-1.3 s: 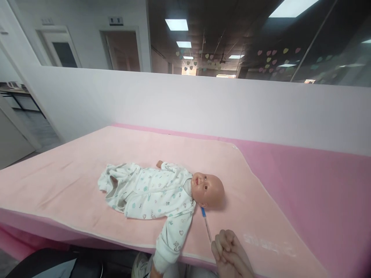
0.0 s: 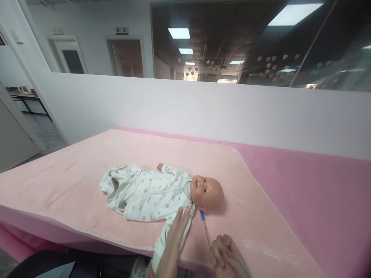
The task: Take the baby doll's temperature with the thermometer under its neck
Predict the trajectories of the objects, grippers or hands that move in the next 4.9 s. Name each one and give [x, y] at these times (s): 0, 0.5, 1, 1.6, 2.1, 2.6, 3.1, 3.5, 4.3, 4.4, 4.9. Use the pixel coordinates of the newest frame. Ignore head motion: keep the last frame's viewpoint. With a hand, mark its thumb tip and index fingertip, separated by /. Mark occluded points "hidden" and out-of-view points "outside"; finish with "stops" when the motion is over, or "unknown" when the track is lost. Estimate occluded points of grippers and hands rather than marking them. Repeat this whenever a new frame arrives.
clear thermometer with blue end: [205, 226] [205, 226] [205, 226] [205, 226] [204, 224] [202, 184] [194, 184] [188, 173] [199, 222] [198, 220] [202, 218]
left hand: [191, 246]/[187, 214] [160, 277]/[166, 253] [146, 266]/[162, 248] [135, 234]/[142, 223] [153, 229]/[157, 216] unknown
right hand: [225, 248]/[227, 249] [226, 276]/[229, 268] outside [208, 253]/[212, 249] [221, 223]/[224, 234] [217, 169]/[226, 187] [206, 160]/[217, 174] [204, 161]/[216, 176] [206, 226]/[205, 238] [205, 225]/[204, 236] [210, 224]/[210, 236]

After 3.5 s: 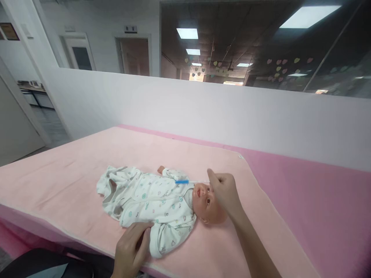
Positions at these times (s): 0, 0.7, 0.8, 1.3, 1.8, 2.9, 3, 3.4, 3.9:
clear thermometer with blue end: [191, 182] [200, 237] [199, 234] [203, 232] hidden [203, 237] stops
left hand: [147, 233]/[152, 227] [180, 202]/[184, 199] [180, 202]/[184, 201] [180, 201]/[184, 202] [179, 200]/[181, 203] [162, 210]/[167, 209] [162, 211]/[167, 209] [161, 209]/[166, 205] [159, 209]/[162, 207]
right hand: [209, 170]/[222, 189] [208, 244]/[207, 258] [207, 242]/[205, 254] [213, 241]/[212, 254] [188, 206]/[185, 212] [157, 255]/[153, 246] unknown

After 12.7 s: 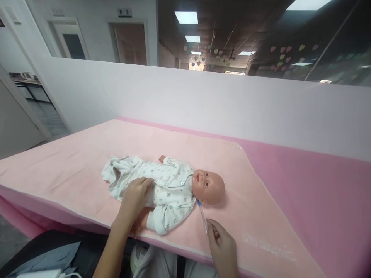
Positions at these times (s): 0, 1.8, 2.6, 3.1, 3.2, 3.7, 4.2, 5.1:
left hand: [150, 185]/[153, 182] [164, 170]/[170, 173] [171, 171]/[172, 180] [176, 163]/[180, 160] [175, 163]/[178, 162] [171, 167]/[174, 165] stops

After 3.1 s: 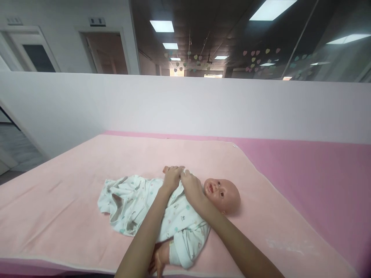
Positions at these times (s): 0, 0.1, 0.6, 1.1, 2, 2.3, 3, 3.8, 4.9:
left hand: [181, 173]/[185, 169] [181, 174]/[183, 172] [177, 179]/[180, 177] [178, 179]/[181, 176] [178, 179]/[181, 176] [179, 179]/[181, 176] [178, 179]/[181, 175] [177, 179]/[181, 175] [189, 186]/[191, 179]
right hand: [191, 179]/[184, 177] [187, 177]/[182, 176] [202, 198]/[197, 192] [225, 178]/[219, 178] [234, 175]/[224, 176] [232, 176]/[223, 177] [232, 177]/[224, 178] [229, 178]/[223, 180] [229, 179]/[224, 181]

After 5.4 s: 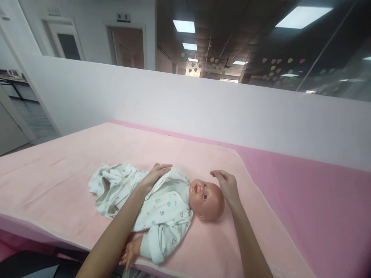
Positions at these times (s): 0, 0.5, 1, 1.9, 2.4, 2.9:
clear thermometer with blue end: hidden hidden [185, 176] [173, 172] stops
left hand: [171, 168]/[172, 166] [171, 170]/[172, 166] [168, 184]/[169, 185] [152, 168]/[152, 176] [153, 169]/[156, 177] [155, 169]/[158, 176]
right hand: [212, 174]/[208, 175] [184, 179]/[182, 182] [208, 172]/[209, 187] [193, 171]/[185, 173] [192, 174]/[188, 175] [194, 174]/[190, 175]

